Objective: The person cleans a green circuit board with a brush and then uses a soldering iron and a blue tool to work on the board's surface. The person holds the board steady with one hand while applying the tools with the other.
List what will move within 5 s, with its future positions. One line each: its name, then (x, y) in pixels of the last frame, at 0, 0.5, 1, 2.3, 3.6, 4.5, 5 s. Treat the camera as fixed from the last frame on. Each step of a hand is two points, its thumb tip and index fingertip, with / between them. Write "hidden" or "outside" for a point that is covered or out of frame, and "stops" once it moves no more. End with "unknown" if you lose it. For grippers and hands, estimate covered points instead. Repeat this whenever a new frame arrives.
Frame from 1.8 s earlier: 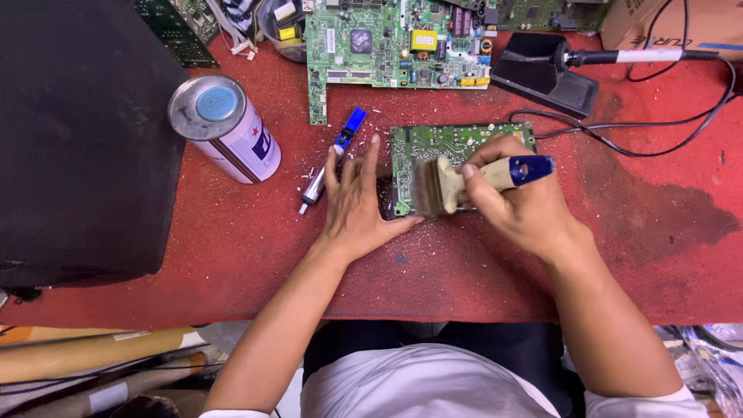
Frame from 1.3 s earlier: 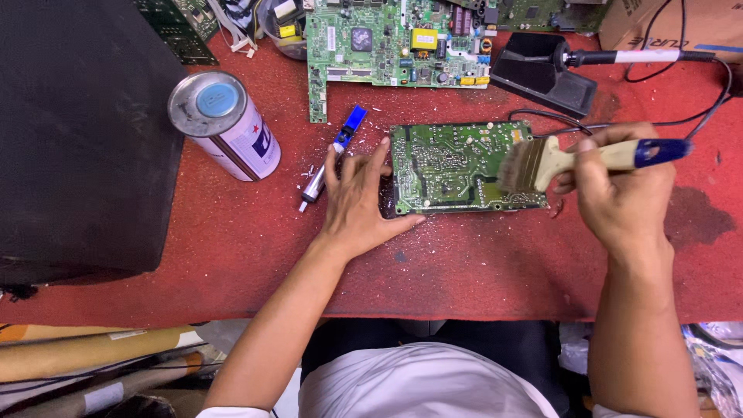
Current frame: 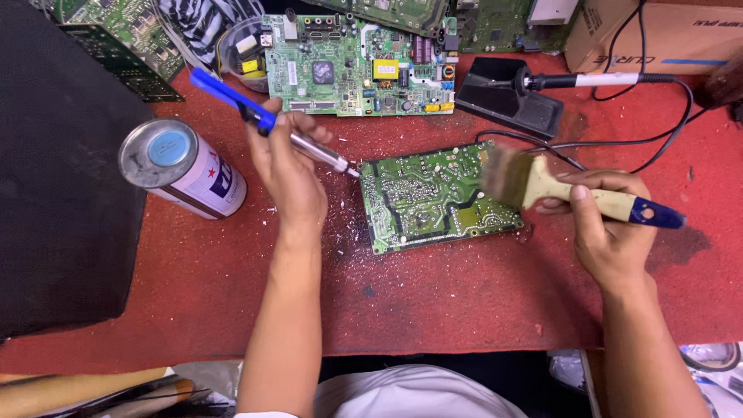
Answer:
wooden paintbrush with blue handle tip: (550, 189) (478, 112) (328, 77) stops
blue and silver desoldering pump: (282, 130) (292, 140) (279, 140) (309, 152) (319, 143) (330, 139) (331, 139)
white and black soldering iron: (580, 80) (580, 80) (580, 80) (567, 112) (522, 157) (500, 169) (499, 169)
green circuit board with black traces: (439, 197) (439, 197) (439, 197) (439, 197) (433, 216) stops
left hand: (280, 120)/(281, 104) (267, 132)/(300, 110) (253, 133)/(291, 111) (284, 139)/(307, 124) (286, 119)/(328, 124) (306, 133)/(337, 123) (308, 134)/(337, 121)
right hand: (579, 189)/(590, 184) (500, 106)/(523, 95) (340, 34)/(349, 18) (569, 102)/(558, 97) (515, 145)/(509, 147) (492, 159)/(492, 161) (492, 159)/(491, 160)

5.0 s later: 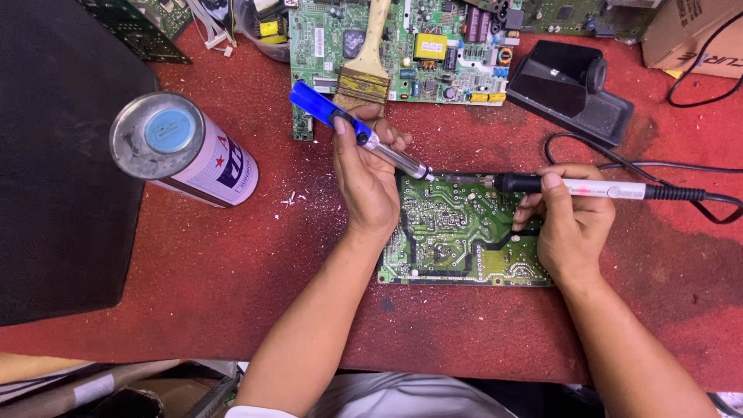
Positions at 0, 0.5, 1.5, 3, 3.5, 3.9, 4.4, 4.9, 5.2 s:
white and black soldering iron: (560, 186) (550, 192) (540, 177) (557, 186) (556, 186) (551, 188) stops
left hand: (338, 126)/(373, 112) (338, 128)/(372, 112) (338, 129)/(363, 109) (363, 129)/(375, 105) (363, 129)/(376, 107) (365, 129)/(377, 104) (366, 133)/(374, 107) stops
right hand: (552, 173)/(550, 173) (533, 182)/(532, 179) (533, 162)/(532, 162) (544, 167)/(547, 178) (544, 166)/(546, 178) (534, 171)/(538, 180) (533, 172)/(536, 179) (530, 176)/(534, 179) (521, 177)/(528, 176)

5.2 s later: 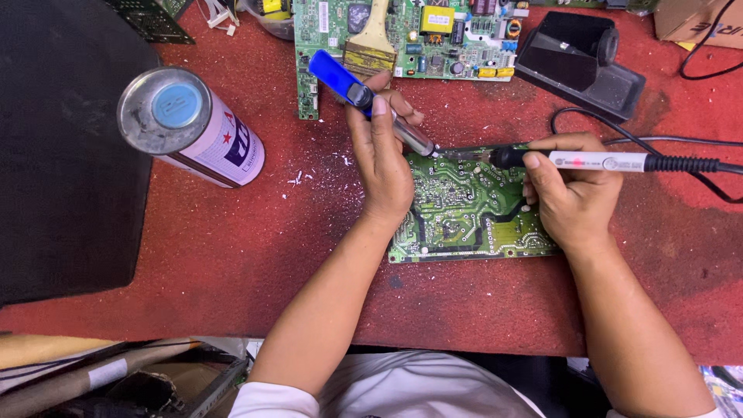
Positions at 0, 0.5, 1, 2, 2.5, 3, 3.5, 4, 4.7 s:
blue and silver desoldering pump: (375, 109) (374, 109) (373, 110) (374, 111) (373, 111) (379, 112) (440, 93) (300, 103) (345, 97)
white and black soldering iron: (555, 159) (558, 150) (557, 150) (559, 148) (559, 148) (561, 147) (611, 133) (578, 137) (572, 139)
left hand: (377, 107)/(383, 81) (382, 105)/(382, 81) (380, 106)/(380, 81) (381, 107)/(381, 82) (378, 108)/(378, 83) (388, 110)/(388, 83) (460, 105)/(466, 75) (262, 79)/(315, 96) (321, 79)/(356, 67)
right hand: (530, 150)/(537, 149) (536, 144)/(536, 141) (538, 143)/(535, 141) (542, 138)/(537, 139) (542, 138)/(537, 140) (544, 136)/(539, 137) (606, 115)/(586, 124) (567, 125)/(556, 129) (558, 126)/(555, 132)

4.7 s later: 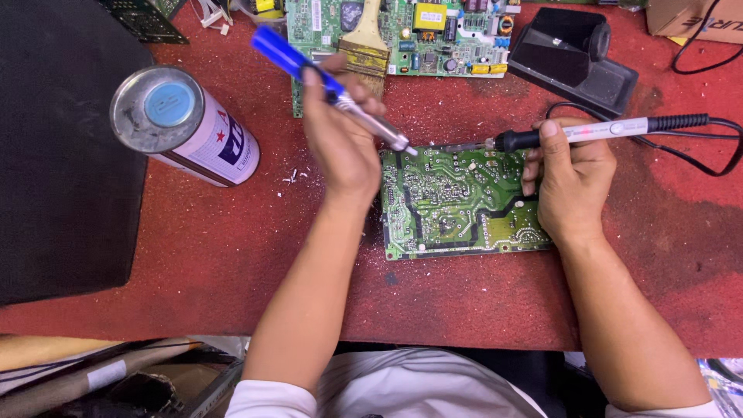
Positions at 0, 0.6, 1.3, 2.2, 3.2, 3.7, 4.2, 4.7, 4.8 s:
blue and silver desoldering pump: (337, 95) (358, 100) (365, 100) (360, 102) (365, 103) stops
white and black soldering iron: (563, 135) (561, 135) (556, 142) (546, 151) (549, 155) (552, 153) (549, 158) (547, 166) (549, 164)
left hand: (312, 78)/(346, 65) (340, 89)/(365, 70) (349, 90)/(370, 74) (341, 92)/(364, 71) (350, 98)/(369, 73) (351, 98)/(372, 74) stops
right hand: (549, 122)/(547, 128) (550, 123)/(547, 130) (540, 130)/(539, 135) (529, 139)/(528, 148) (531, 140)/(534, 150) (534, 138)/(536, 145) (531, 142)/(536, 151) stops

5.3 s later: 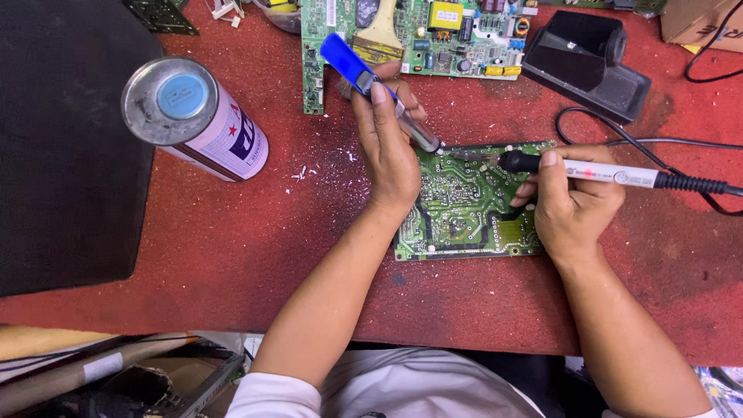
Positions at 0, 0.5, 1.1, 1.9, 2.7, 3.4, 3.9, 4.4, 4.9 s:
white and black soldering iron: (564, 167) (563, 167) (538, 155) (554, 159) (557, 160) (559, 160) (566, 154) stops
right hand: (550, 150)/(551, 158) (547, 150)/(549, 157) (517, 142)/(520, 149) (534, 143)/(538, 151) (533, 145)/(541, 157) (535, 146)/(540, 149) (539, 140)/(548, 148) (544, 137)/(542, 153) (548, 137)/(546, 153)

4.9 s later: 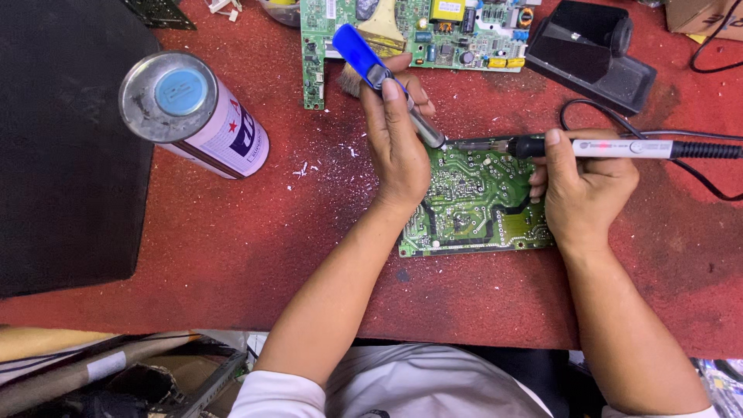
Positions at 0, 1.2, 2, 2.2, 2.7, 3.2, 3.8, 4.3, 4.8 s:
blue and silver desoldering pump: (394, 92) (388, 91) (388, 92) (388, 92) (383, 90) stops
white and black soldering iron: (576, 147) (568, 149) (559, 138) (561, 119) (519, 62) (510, 50) (511, 52) (514, 57) (504, 61)
left hand: (386, 88)/(406, 63) (396, 86)/(393, 58) (395, 85)/(395, 59) (395, 85)/(395, 60) (390, 82)/(390, 56) stops
right hand: (554, 129)/(551, 146) (542, 135)/(542, 143) (531, 130)/(537, 133) (532, 111)/(537, 123) (501, 70)/(516, 91) (491, 63)/(499, 77) (485, 60)/(496, 67) (483, 63)/(502, 74) (474, 65)/(498, 78)

